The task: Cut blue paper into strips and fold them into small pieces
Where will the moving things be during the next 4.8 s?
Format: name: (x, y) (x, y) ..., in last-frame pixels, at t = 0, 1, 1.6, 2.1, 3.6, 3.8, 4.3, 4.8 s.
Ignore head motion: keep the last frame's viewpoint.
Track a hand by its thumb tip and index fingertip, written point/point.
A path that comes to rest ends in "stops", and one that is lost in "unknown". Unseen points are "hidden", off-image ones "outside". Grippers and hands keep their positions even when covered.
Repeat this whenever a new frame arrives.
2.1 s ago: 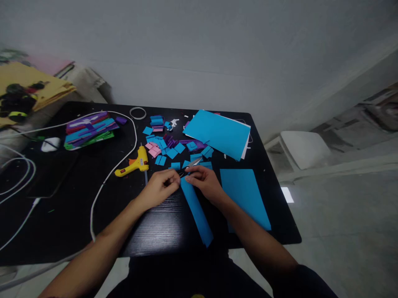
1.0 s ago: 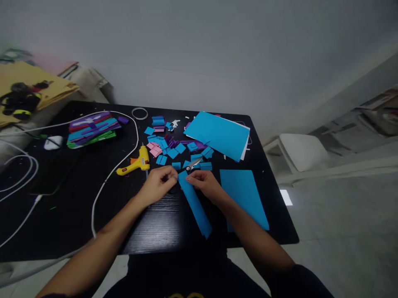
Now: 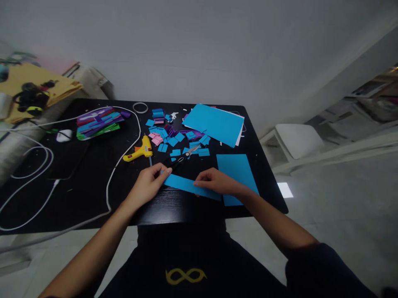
left hand: (172, 169)/(166, 179) (180, 200)/(186, 192) (182, 198)/(185, 193) (183, 196)/(185, 192) stops
right hand: (192, 184)/(193, 191) (201, 192)/(189, 193) (197, 194)/(192, 196) (197, 193)/(191, 193) (199, 194)/(188, 192) (200, 193)/(190, 192) (212, 192)/(205, 187) (215, 192)/(209, 189)

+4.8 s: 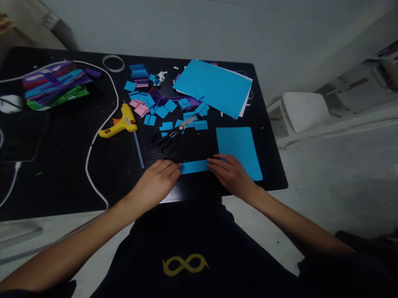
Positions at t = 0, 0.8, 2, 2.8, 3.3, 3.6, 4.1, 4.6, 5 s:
left hand: (178, 174)/(182, 172) (174, 173)/(181, 173) (177, 183)/(182, 177) stops
right hand: (213, 170)/(206, 166) (194, 174)/(183, 169) (191, 161)/(184, 164) (188, 162)/(184, 161) (190, 160)/(189, 166) (198, 145)/(197, 148) (208, 120)/(205, 119) (187, 160)/(187, 161) (186, 159)/(188, 159)

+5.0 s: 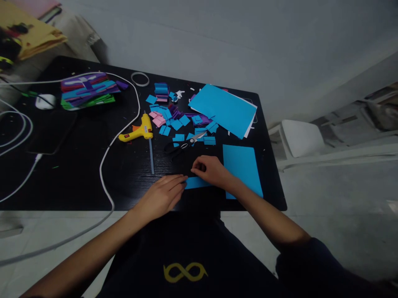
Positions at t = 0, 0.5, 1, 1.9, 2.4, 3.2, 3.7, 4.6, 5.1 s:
left hand: (182, 191)/(189, 186) (183, 189)/(189, 184) (182, 188)/(190, 182) (183, 187)/(192, 181) (183, 187)/(190, 181) (174, 189)/(180, 183) (175, 187)/(179, 184) (169, 184)/(178, 182) (168, 184)/(177, 182)
right hand: (192, 170)/(194, 170) (193, 174)/(191, 172) (197, 174)/(191, 173) (200, 175)/(191, 173) (200, 175)/(191, 174) (195, 177)/(196, 176) (191, 184)/(181, 185) (185, 184)/(181, 186) (185, 184)/(181, 185)

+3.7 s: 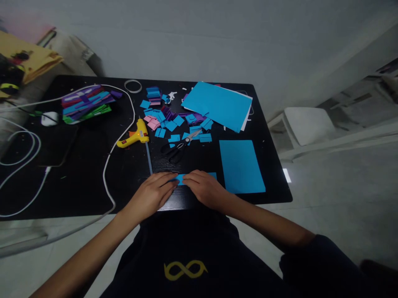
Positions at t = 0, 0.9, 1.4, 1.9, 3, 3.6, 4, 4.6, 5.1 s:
left hand: (175, 188)/(179, 184) (169, 185)/(178, 182) (168, 185)/(178, 182) (169, 184)/(179, 181) (152, 186)/(162, 177) (189, 198)/(188, 178) (187, 197)/(187, 178) (178, 187)/(178, 178) (190, 181)/(192, 172)
right hand: (190, 183)/(181, 184) (185, 183)/(181, 186) (185, 183)/(182, 185) (191, 184)/(186, 184) (193, 183)/(187, 182) (191, 185)/(183, 179) (212, 179)/(204, 173) (212, 173)/(204, 172) (210, 135)/(206, 131)

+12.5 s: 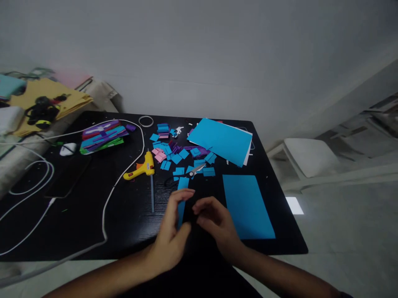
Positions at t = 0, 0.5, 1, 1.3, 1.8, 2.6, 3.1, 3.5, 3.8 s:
long folded blue paper strip: (181, 206) (181, 206) (181, 206) (179, 216) (183, 208) (193, 211) (198, 212) (188, 215) (182, 212)

